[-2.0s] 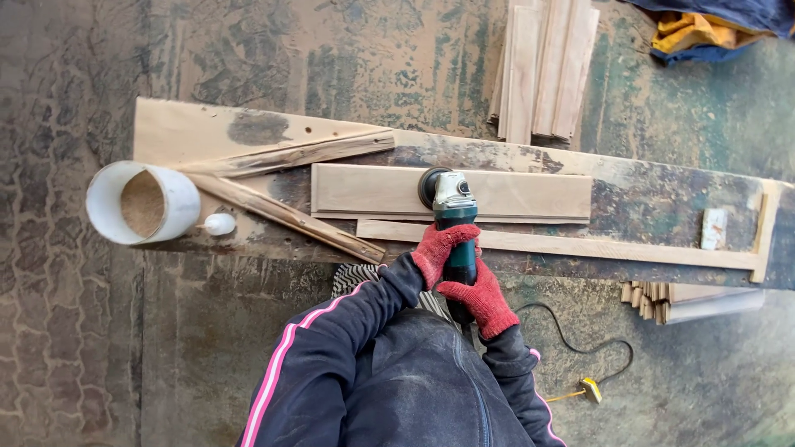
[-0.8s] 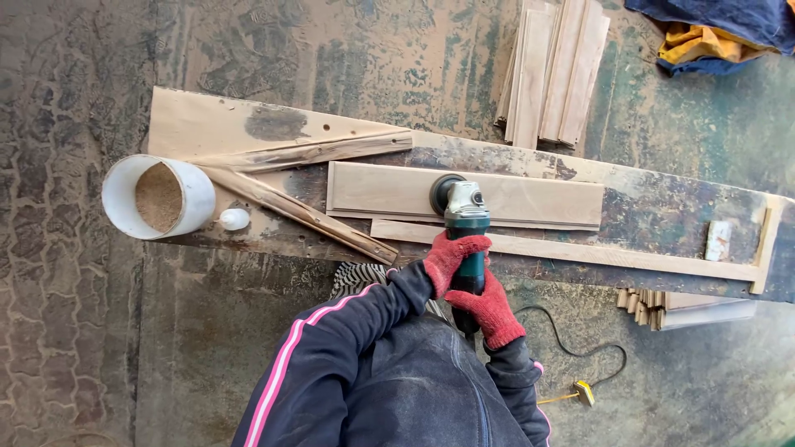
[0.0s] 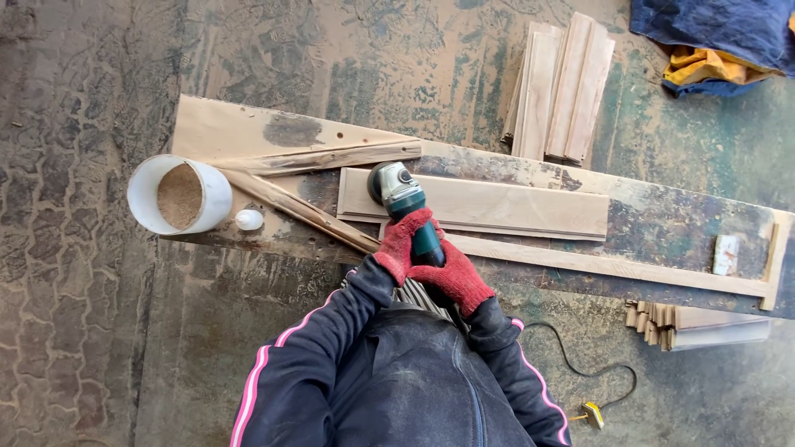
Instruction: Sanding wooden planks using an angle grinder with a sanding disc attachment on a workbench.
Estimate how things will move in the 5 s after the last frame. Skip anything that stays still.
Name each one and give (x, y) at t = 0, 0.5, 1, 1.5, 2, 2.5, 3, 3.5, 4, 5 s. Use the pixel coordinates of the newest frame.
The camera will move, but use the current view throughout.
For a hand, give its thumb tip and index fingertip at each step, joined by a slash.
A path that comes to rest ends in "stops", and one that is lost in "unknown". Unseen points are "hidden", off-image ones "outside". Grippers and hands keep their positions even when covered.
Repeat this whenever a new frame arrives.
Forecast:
teal angle grinder: (409, 214) (503, 225) (448, 228) (424, 229) (576, 306) outside outside (647, 408) (631, 360) (654, 416)
light wooden plank: (473, 206) (473, 206) (473, 206) (473, 206) (473, 206) (499, 185) (579, 135) (490, 189) (445, 197) (450, 208)
left hand: (430, 211)/(423, 212) (523, 233)/(511, 227) (474, 235)/(461, 230) (447, 234)/(437, 229) (579, 353)/(578, 309) (503, 211)/(518, 158) (555, 145)/(533, 138) (483, 193)/(485, 196) (441, 206)/(439, 230) (454, 214)/(453, 175)
right hand: (397, 276)/(419, 255) (470, 275)/(489, 273) (429, 288)/(449, 274) (409, 292)/(429, 272) (529, 323)/(558, 307) outside/(624, 446) outside (616, 410)/(621, 384) (604, 374)/(608, 344) (621, 421)/(628, 397)

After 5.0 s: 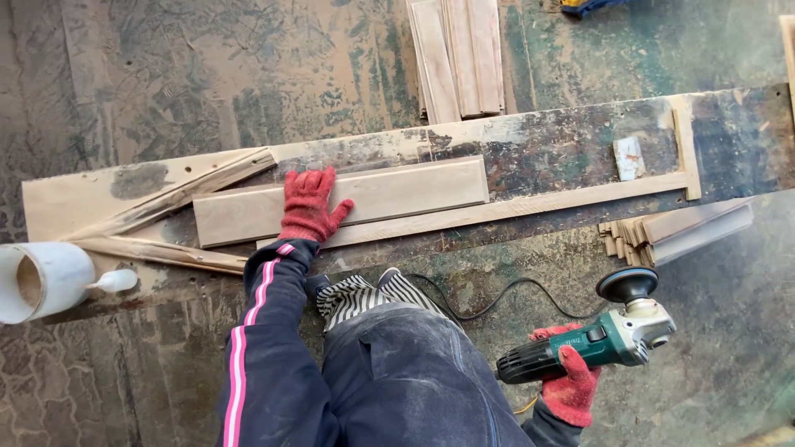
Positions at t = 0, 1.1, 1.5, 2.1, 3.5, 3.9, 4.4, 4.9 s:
teal angle grinder: (599, 339) (345, 235) (330, 232) (327, 225) (306, 224) (340, 217) (284, 228) (266, 234)
light wooden plank: (343, 201) (320, 203) stops
left hand: (350, 205)/(331, 169) (365, 248)/(361, 231) (348, 244)/(348, 231) (345, 235)/(345, 225) (317, 225)/(321, 222) (354, 220)/(354, 216) (299, 223)/(305, 223) (281, 230)/(289, 229)
right hand: (565, 355)/(574, 328) (334, 296)/(359, 273) (310, 289)/(342, 275) (309, 284)/(340, 269) (296, 282)/(327, 264) (321, 276)/(351, 261) (278, 286)/(306, 264) (258, 297)/(289, 274)

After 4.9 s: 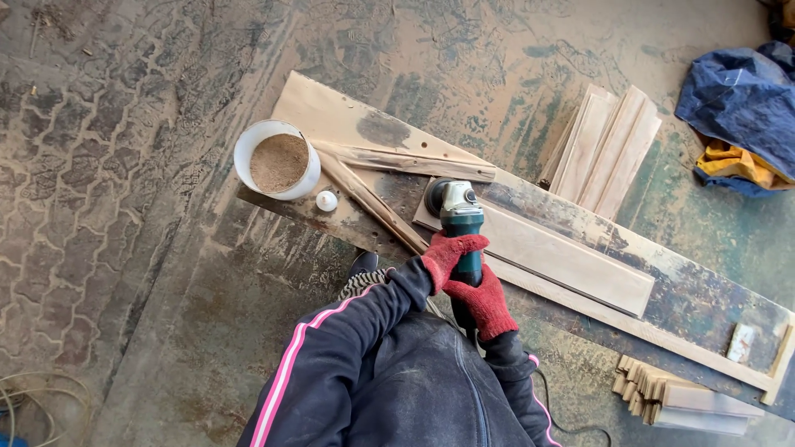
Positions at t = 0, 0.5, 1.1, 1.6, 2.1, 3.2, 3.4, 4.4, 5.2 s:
teal angle grinder: (462, 232) (459, 238) (488, 248) (442, 244) (451, 242) (454, 231) (441, 233) (471, 240) (473, 228)
left hand: (487, 241)/(469, 235) (487, 247)/(470, 241) (517, 263)/(498, 254) (468, 248)/(452, 242) (480, 249)/(459, 244) (478, 238)/(466, 234) (465, 235)/(450, 233) (496, 251)/(481, 245) (495, 236)/(478, 232)
right hand: (434, 286)/(458, 278) (435, 290)/(460, 279) (459, 296)/(481, 286) (430, 302)/(451, 280) (434, 299)/(456, 280) (433, 288)/(454, 272) (427, 290)/(448, 270) (446, 295)/(469, 283) (447, 284)/(470, 274)

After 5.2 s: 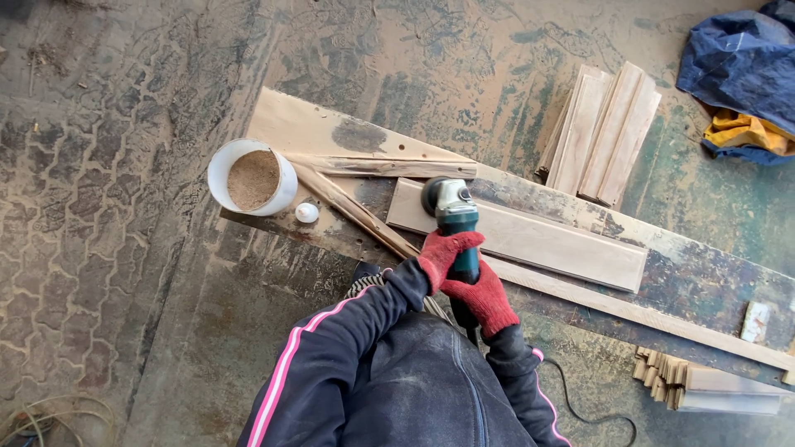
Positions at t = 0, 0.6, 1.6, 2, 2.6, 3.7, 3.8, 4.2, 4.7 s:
teal angle grinder: (457, 228) (499, 246) (484, 238) (491, 243) (482, 252) (474, 231) (477, 231) (438, 229) (429, 234)
left hand: (480, 235)/(464, 231) (521, 257)/(504, 250) (508, 247)/(488, 242) (518, 256)/(501, 247) (512, 267)/(493, 256) (503, 241)/(485, 233) (502, 237)/(484, 230) (464, 238)/(448, 231) (457, 240)/(442, 236)
right hand: (433, 287)/(457, 275) (466, 296)/(489, 288) (455, 290)/(480, 285) (460, 292)/(483, 287) (457, 307)/(478, 295) (446, 286)/(468, 277) (447, 284)/(470, 276) (422, 287)/(444, 270) (416, 294)/(436, 274)

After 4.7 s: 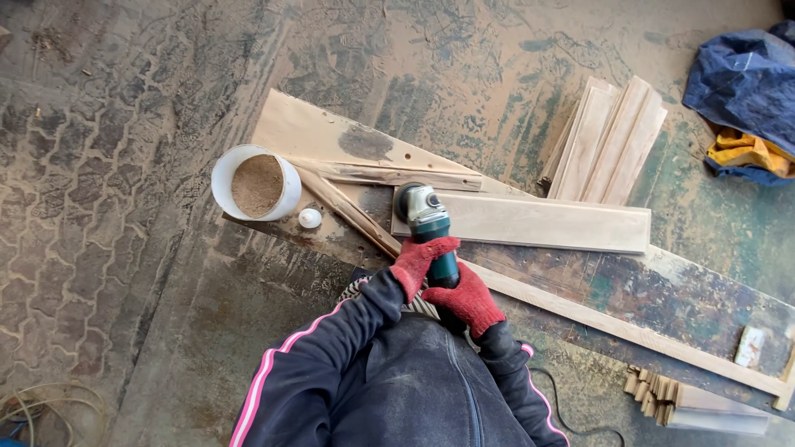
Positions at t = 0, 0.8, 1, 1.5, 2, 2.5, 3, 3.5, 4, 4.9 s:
teal angle grinder: (432, 235) (479, 244) (458, 243) (476, 243) (447, 242) (446, 232) (441, 237) (523, 270) (580, 425) (575, 427)
light wooden plank: (522, 221) (522, 221) (522, 221) (522, 221) (522, 221) (522, 221) (522, 221) (522, 221) (507, 190) (493, 223)
left hand: (460, 243)/(444, 238) (508, 258)/(492, 248) (486, 257)/(470, 245) (502, 257)/(486, 245) (471, 254)/(453, 243) (473, 243)/(458, 234) (471, 246)/(456, 241) (548, 302)/(535, 281) (574, 193)/(557, 162) (599, 275)/(621, 258)
right hand: (417, 295)/(437, 276) (448, 298)/(471, 290) (436, 302)/(457, 287) (447, 298)/(469, 289) (425, 305)/(446, 286) (421, 289)/(444, 277) (421, 295)/(441, 281) (481, 297)/(497, 294) (547, 405)/(557, 414) (536, 420)/(558, 419)

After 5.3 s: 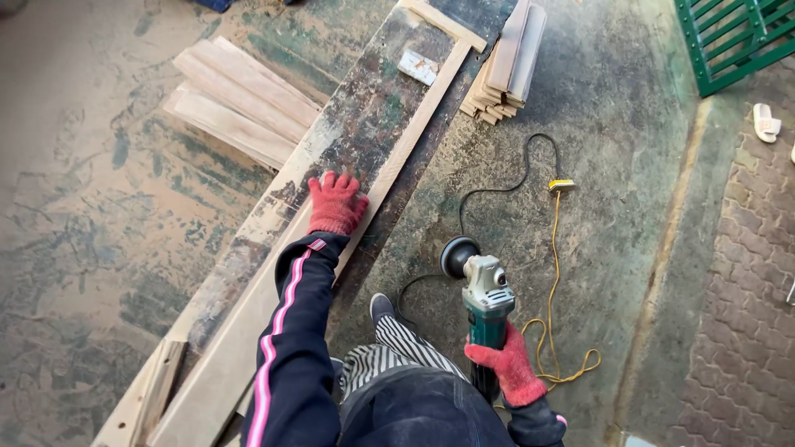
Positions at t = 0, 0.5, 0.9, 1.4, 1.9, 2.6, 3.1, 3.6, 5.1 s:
teal angle grinder: (487, 310) (444, 281) (304, 377) (296, 369) (284, 385) (276, 393) (269, 409) (292, 365) (302, 368)
light wooden plank: (255, 323) (284, 306) (284, 306) (284, 306) (284, 306) (284, 306) (290, 309) (293, 308) (305, 290)
left hand: (363, 200)/(354, 186) (407, 304)/(395, 261) (322, 375)/(312, 357) (319, 353)/(309, 345) (302, 369)/(298, 360) (283, 411)/(273, 397) outside outside outside
right hand: (471, 352)/(475, 328) (441, 326)/(437, 298) (345, 429)/(342, 385) (330, 426)/(326, 380) (317, 445)/(316, 394) (314, 434)/(318, 388) outside/(302, 401) (318, 416)/(320, 364) (328, 417)/(326, 363)

